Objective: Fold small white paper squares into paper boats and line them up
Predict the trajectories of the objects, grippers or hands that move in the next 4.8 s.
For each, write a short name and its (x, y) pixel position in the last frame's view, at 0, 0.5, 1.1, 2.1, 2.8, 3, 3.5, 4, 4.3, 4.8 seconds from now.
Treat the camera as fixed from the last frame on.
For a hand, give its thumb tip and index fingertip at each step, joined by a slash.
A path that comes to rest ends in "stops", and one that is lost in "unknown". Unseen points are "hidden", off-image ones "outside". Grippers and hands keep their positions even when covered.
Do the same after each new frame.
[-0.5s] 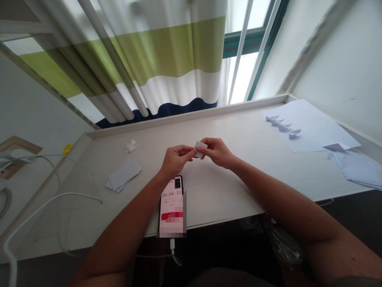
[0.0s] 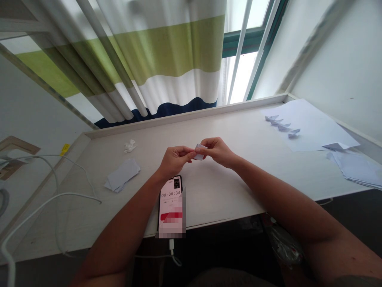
small folded white paper: (200, 151) (197, 150) (196, 148) (197, 147) (195, 145) (195, 146) (200, 146) (200, 145) (200, 146) (198, 152)
left hand: (199, 154)/(197, 153) (198, 150)/(196, 152) (194, 147)/(193, 147) (195, 148)/(193, 145) (199, 149)/(193, 149) (198, 149)/(192, 149) (200, 152)/(193, 148) (198, 149)/(198, 151) (198, 150)/(197, 150) (200, 154)/(199, 158)
right hand: (193, 150)/(198, 153) (194, 147)/(196, 153) (192, 150)/(197, 153) (193, 155)/(192, 155) (195, 146)/(196, 146) (195, 147)/(197, 145) (194, 148)/(198, 150) (194, 146)/(197, 152) (193, 149)/(201, 156) (192, 150)/(197, 153)

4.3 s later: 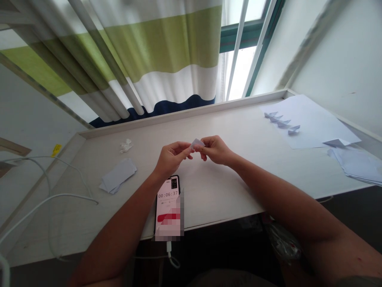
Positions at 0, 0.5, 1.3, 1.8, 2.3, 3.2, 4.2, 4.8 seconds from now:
small folded white paper: (197, 144) (195, 151) (190, 145) (189, 145) (191, 148) (185, 152) (191, 143) (191, 143)
left hand: (195, 149)/(194, 148) (197, 153)/(196, 157) (190, 146)/(188, 136) (190, 145)/(190, 143) (192, 148)/(184, 148) (190, 147)/(186, 145) (191, 148)/(191, 144) (191, 146)/(188, 145)
right hand: (190, 148)/(198, 155) (188, 149)/(194, 152) (192, 147)/(191, 143) (189, 147)/(188, 144) (188, 151)/(194, 148) (189, 155)/(186, 152) (191, 148)/(189, 144) (191, 147)/(192, 148)

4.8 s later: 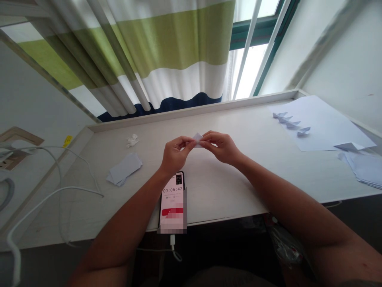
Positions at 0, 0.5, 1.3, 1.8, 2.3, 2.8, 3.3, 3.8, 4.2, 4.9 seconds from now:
left hand: (198, 143)/(194, 142) (200, 144)/(198, 144) (201, 147)/(198, 146) (198, 146)/(196, 138) (197, 144)/(199, 142) (200, 144)/(200, 145) (201, 145)/(198, 149) (200, 146)/(198, 148) (193, 135)/(190, 138) (196, 140)/(192, 140)
right hand: (198, 144)/(198, 145) (199, 143)/(199, 139) (201, 142)/(203, 140) (198, 146)/(196, 141) (197, 143)/(200, 144) (198, 144)/(197, 145) (206, 131)/(203, 148) (198, 141)/(199, 142) (198, 145)/(198, 132) (198, 146)/(200, 146)

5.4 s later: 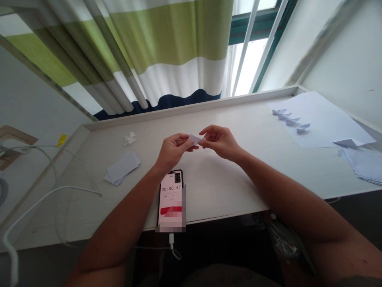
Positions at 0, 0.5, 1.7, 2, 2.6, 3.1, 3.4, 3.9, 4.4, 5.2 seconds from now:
left hand: (198, 140)/(195, 139) (197, 139)/(193, 138) (201, 144)/(201, 147) (200, 142)/(198, 146) (198, 141)/(199, 138) (202, 146)/(202, 142) (201, 145)/(201, 145) (196, 140)/(192, 136) (200, 140)/(201, 138) (188, 131)/(195, 134)
right hand: (197, 144)/(199, 136) (199, 138)/(198, 139) (200, 137)/(199, 148) (196, 146)/(199, 144) (200, 135)/(197, 136) (200, 138)/(202, 142) (198, 139)/(199, 144) (197, 139)/(199, 143) (194, 142)/(190, 139) (198, 140)/(194, 141)

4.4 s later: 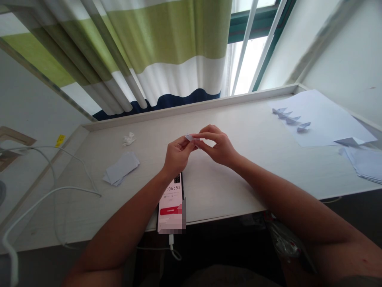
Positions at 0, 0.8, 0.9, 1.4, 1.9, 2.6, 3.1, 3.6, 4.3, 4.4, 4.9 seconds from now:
small folded white paper: (191, 138) (192, 136) (193, 137) (195, 139) (199, 134) (201, 135) (197, 136) (195, 139) stops
left hand: (199, 140)/(200, 137) (187, 131)/(194, 133) (190, 134)/(194, 133) (192, 135)/(197, 134) (196, 147)/(195, 139) (197, 142)/(189, 138) (198, 141)/(192, 134) (198, 142)/(197, 143) (196, 139)/(193, 144) stops
right hand: (194, 142)/(189, 139) (198, 140)/(194, 141) (198, 140)/(196, 144) (196, 144)/(191, 146) (198, 140)/(194, 140) (197, 138)/(201, 131) (197, 140)/(199, 129) (195, 143)/(197, 139) (199, 134)/(197, 128) (201, 130)/(198, 129) (196, 140)/(196, 142)

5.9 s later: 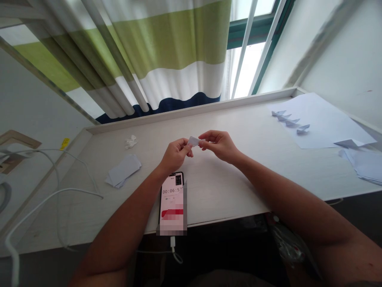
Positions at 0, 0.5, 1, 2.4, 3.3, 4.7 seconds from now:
left hand: (197, 143)/(194, 149) (197, 142)/(196, 144) (195, 141)/(195, 142) (199, 144)/(197, 148) (195, 138)/(199, 144) (199, 145)/(192, 143)
right hand: (196, 144)/(198, 140) (196, 144)/(200, 141) (199, 137)/(202, 138) (197, 140)/(197, 143) (197, 144)/(197, 146) (198, 148)/(200, 151)

